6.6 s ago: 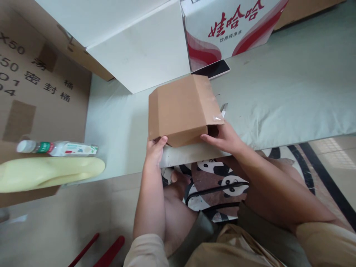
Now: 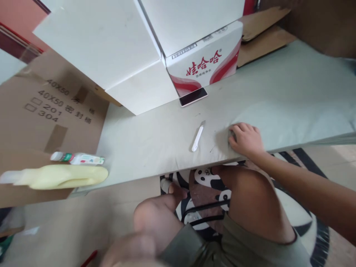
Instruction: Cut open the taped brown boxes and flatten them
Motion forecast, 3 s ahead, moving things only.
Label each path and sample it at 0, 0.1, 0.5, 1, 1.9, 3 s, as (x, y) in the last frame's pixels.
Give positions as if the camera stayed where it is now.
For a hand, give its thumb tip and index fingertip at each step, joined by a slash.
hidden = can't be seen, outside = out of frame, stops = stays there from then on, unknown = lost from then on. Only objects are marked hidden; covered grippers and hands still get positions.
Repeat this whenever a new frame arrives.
right hand: (232, 135)/(230, 131) (232, 135)/(230, 131) (232, 134)/(230, 130) (233, 135)/(237, 131) (233, 136)/(239, 131) (233, 136)/(236, 133)

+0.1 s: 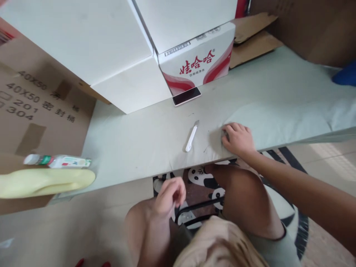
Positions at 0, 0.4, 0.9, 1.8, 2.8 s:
left hand: (189, 175)/(187, 189) (156, 147)/(154, 156) (155, 143)/(156, 150) (155, 155)/(155, 147) (151, 154)/(150, 148)
right hand: (226, 135)/(223, 132) (226, 135)/(224, 130) (226, 135)/(230, 131) (226, 137)/(232, 131) (226, 137)/(230, 134)

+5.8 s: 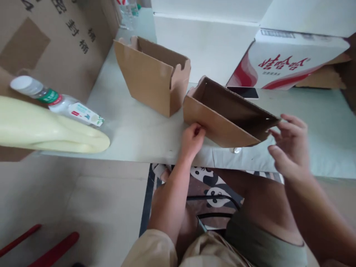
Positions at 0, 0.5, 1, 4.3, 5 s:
brown cardboard box: (227, 115) (271, 124) (299, 142) (326, 132) (298, 133)
left hand: (204, 129)/(203, 134) (180, 118)/(180, 122) (223, 131)/(216, 119) unknown
right hand: (268, 147)/(281, 122) (305, 148)/(286, 147) (332, 152)/(294, 137) (291, 146)/(296, 127) (294, 146)/(286, 127)

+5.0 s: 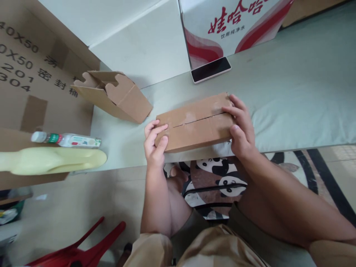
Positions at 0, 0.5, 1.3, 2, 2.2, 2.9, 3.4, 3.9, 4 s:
brown cardboard box: (194, 123) (180, 110) (189, 109) (185, 119) stops
white utility knife: hidden hidden hidden (225, 119) (225, 119) (255, 129) (223, 181) (218, 186) (218, 187)
left hand: (166, 138)/(166, 127) (137, 131)/(143, 125) (168, 126)/(177, 126) (172, 144)/(182, 128) (172, 144)/(182, 127) (176, 144)/(186, 126) (176, 148)/(185, 128) stops
right hand: (232, 129)/(222, 109) (218, 129)/(214, 104) (219, 140)/(211, 115) (218, 124)/(213, 120) (222, 126)/(222, 115) (234, 129)/(235, 121) (208, 174)/(200, 170) (203, 185)/(199, 182) (202, 186)/(198, 183)

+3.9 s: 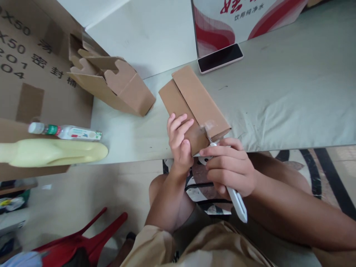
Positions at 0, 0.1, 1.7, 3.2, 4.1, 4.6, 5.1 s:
brown cardboard box: (194, 108) (195, 108) (193, 108) (193, 100) (191, 131) (200, 158) (176, 123)
white utility knife: (231, 185) (231, 187) (287, 115) (240, 107) stops
left hand: (184, 143)/(194, 121) (183, 144)/(194, 121) (177, 140)/(190, 125) (160, 128)/(158, 122) unknown
right hand: (216, 185)/(208, 180) (214, 186)/(207, 181) (283, 104)/(258, 107) (209, 129)/(212, 116) (248, 109)/(249, 120) (226, 134)/(224, 126) (244, 92)/(229, 102)

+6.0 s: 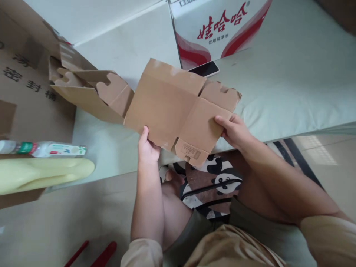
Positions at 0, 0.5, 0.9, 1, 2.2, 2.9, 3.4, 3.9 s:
brown cardboard box: (181, 110) (206, 80) (266, 10) (266, 10) hidden hidden hidden hidden
brown cardboard box: (96, 95) (96, 95) (96, 95) (96, 95) (112, 100) (174, 128) stops
left hand: (146, 125)/(150, 122) (153, 124)/(164, 124) (156, 122)/(166, 122) (155, 122)/(164, 121) (95, 151)/(104, 148) (104, 134)/(127, 143) (125, 119)/(126, 119) (137, 126)/(141, 119)

